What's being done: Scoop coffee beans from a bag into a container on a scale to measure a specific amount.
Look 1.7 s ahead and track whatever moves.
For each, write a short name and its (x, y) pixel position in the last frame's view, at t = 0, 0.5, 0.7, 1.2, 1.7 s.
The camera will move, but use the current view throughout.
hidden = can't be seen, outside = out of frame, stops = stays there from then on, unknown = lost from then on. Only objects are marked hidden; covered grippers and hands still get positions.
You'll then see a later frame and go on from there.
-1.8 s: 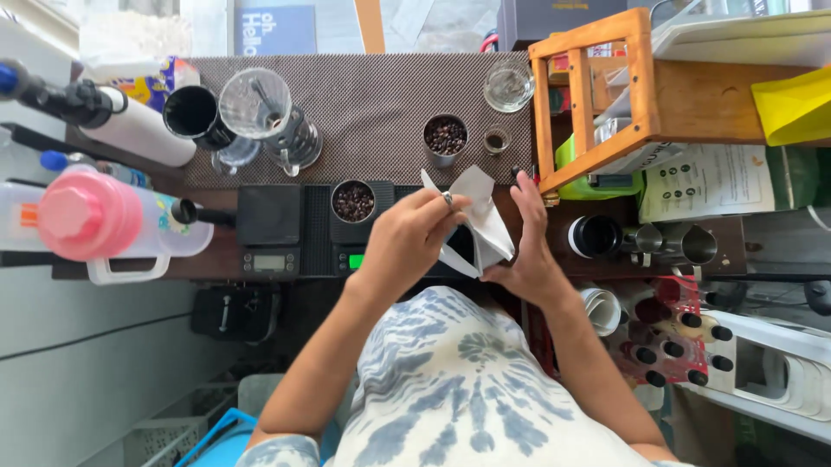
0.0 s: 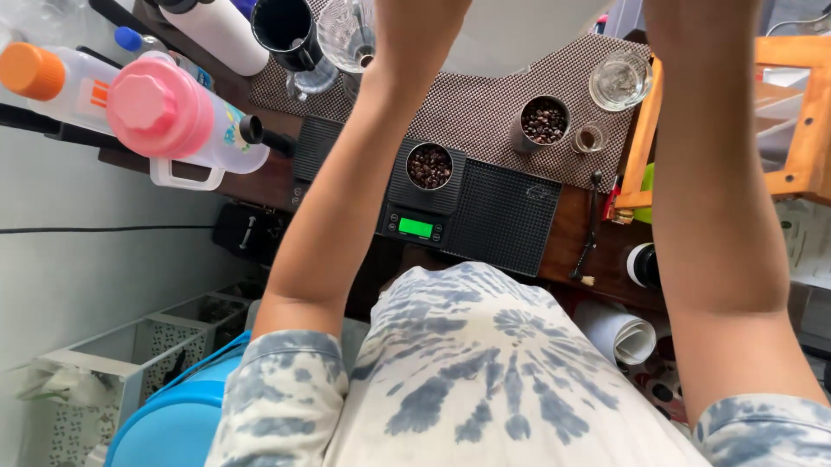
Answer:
metal cup of coffee beans: (428, 166) (428, 166) (428, 166) (428, 166) (477, 179)

